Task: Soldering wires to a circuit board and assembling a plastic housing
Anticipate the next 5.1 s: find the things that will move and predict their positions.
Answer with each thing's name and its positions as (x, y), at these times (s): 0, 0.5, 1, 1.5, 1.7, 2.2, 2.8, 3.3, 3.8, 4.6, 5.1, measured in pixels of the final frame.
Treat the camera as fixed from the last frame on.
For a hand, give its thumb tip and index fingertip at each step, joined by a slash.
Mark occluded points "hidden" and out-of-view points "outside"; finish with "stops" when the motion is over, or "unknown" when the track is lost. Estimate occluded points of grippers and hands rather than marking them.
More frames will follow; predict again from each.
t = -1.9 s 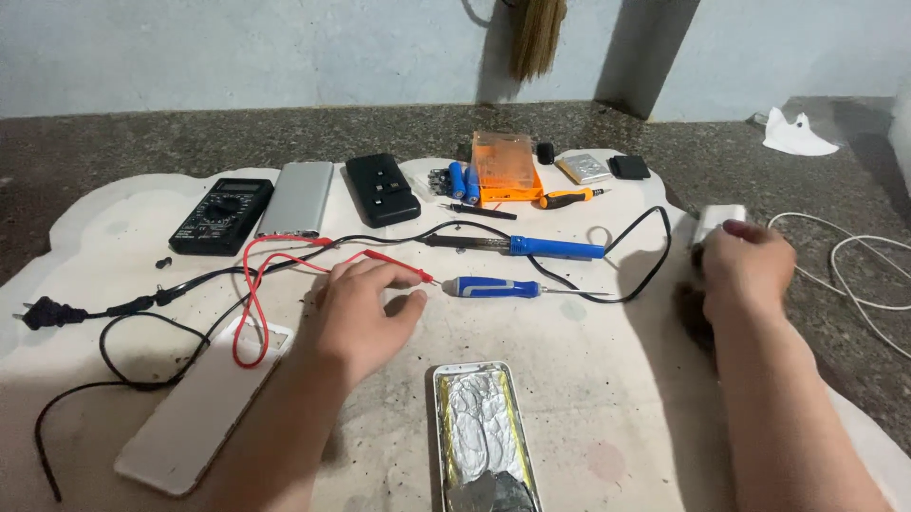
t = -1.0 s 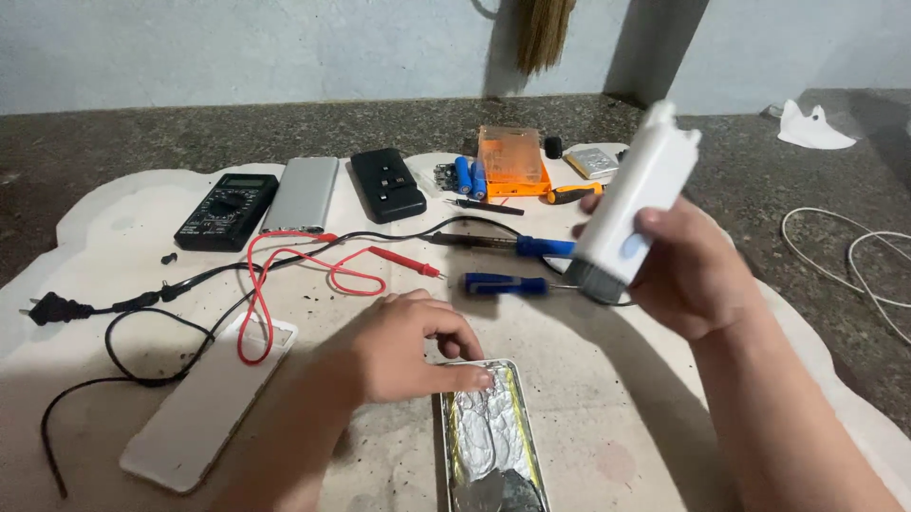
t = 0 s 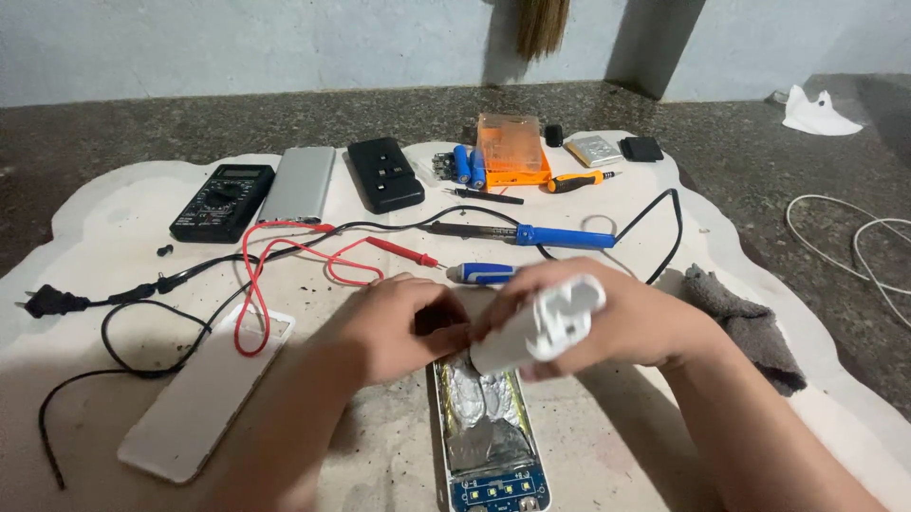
white cleaning brush: (534, 327) (526, 309) (519, 301) (511, 307) (522, 280) (493, 341) (500, 325) (507, 297) (498, 296) (522, 257) (491, 294)
left hand: (461, 342)/(461, 328) (466, 341)/(470, 319) (477, 334)/(467, 322) (472, 334)/(459, 326) (479, 339)/(466, 328) (461, 329)/(463, 328) (471, 327)/(468, 328) (454, 332)/(460, 321) (461, 325)/(470, 322) (459, 321)/(453, 333) (453, 320)/(472, 312)
right hand: (528, 383)/(489, 324) (520, 366)/(488, 311) (508, 361)/(481, 301) (522, 368)/(482, 306) (507, 346)/(492, 272) (486, 383)/(472, 335) (498, 367)/(475, 299) (492, 334)/(486, 303) (488, 329)/(484, 281) (506, 281)/(524, 220) (478, 337)/(468, 272)

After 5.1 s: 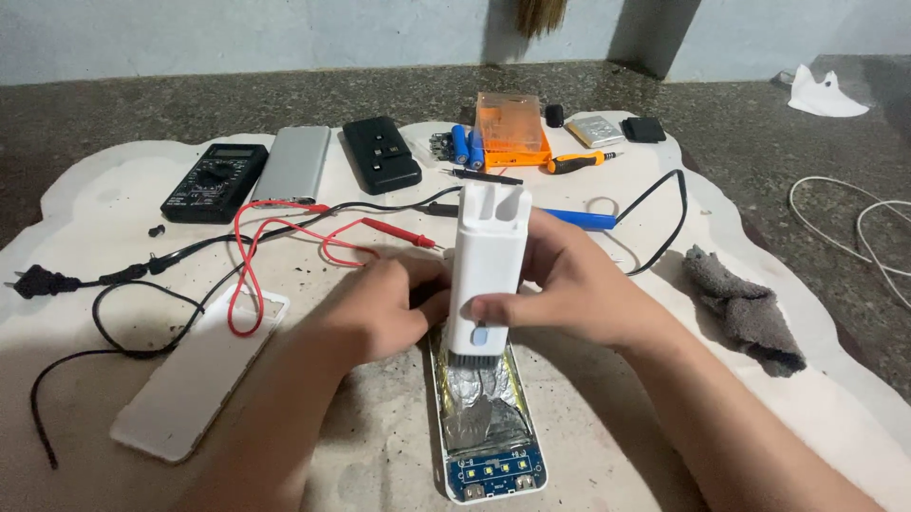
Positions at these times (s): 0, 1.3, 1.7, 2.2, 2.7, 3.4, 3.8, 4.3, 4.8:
white cleaning brush: (487, 273) (505, 234) (470, 292) (502, 233) (475, 291) (482, 287) (483, 281) (513, 235) (476, 306)
left hand: (448, 301)/(469, 293) (451, 301)/(430, 312) (449, 295)/(451, 308) (452, 301)/(454, 301) (452, 306)/(460, 313) (446, 301)/(453, 299) (450, 304)/(458, 293) (447, 304)/(457, 304) (455, 302)/(457, 309)
right hand: (473, 316)/(464, 250) (486, 268)/(496, 219) (462, 345)/(441, 273) (485, 270)/(493, 214) (466, 339)/(465, 198) (476, 326)/(500, 200) (474, 314)/(494, 224) (494, 278)/(539, 134) (472, 345)/(457, 268)

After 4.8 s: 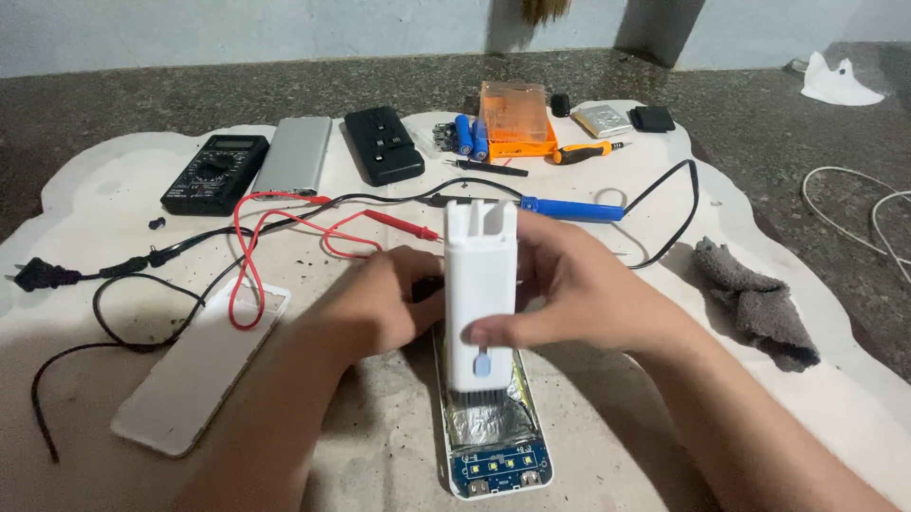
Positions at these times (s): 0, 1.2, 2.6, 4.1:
white cleaning brush: (480, 300) (514, 301) (544, 255) (498, 289)
right hand: (475, 340)/(460, 261) (504, 335)/(465, 263) (527, 298)/(510, 243) (484, 323)/(473, 259)

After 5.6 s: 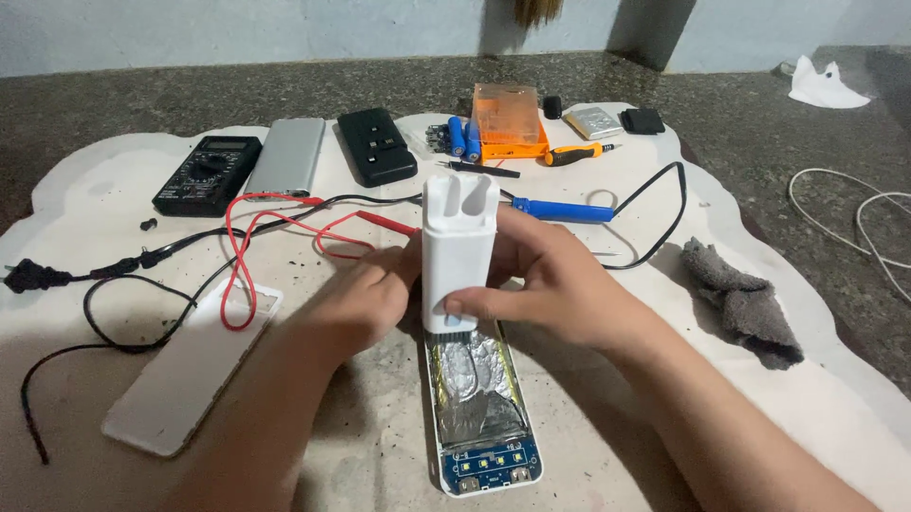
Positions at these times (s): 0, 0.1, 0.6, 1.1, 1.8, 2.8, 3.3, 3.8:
white cleaning brush: (457, 257) (459, 251) (469, 247) (466, 243) (488, 236) (495, 226) (512, 268) (531, 241)
left hand: (404, 271)/(426, 269) (395, 294)/(406, 272) (423, 231)/(434, 257) (408, 277)/(420, 242) (417, 271)/(423, 270) (431, 245)/(434, 301) (448, 240)/(442, 276) (441, 255)/(437, 306)
right hand: (452, 307)/(443, 242) (452, 298)/(447, 228) (456, 296)/(456, 227) (458, 283)/(459, 232) (471, 282)/(478, 213) (483, 270)/(485, 199) (503, 328)/(474, 257) (503, 285)/(502, 223)

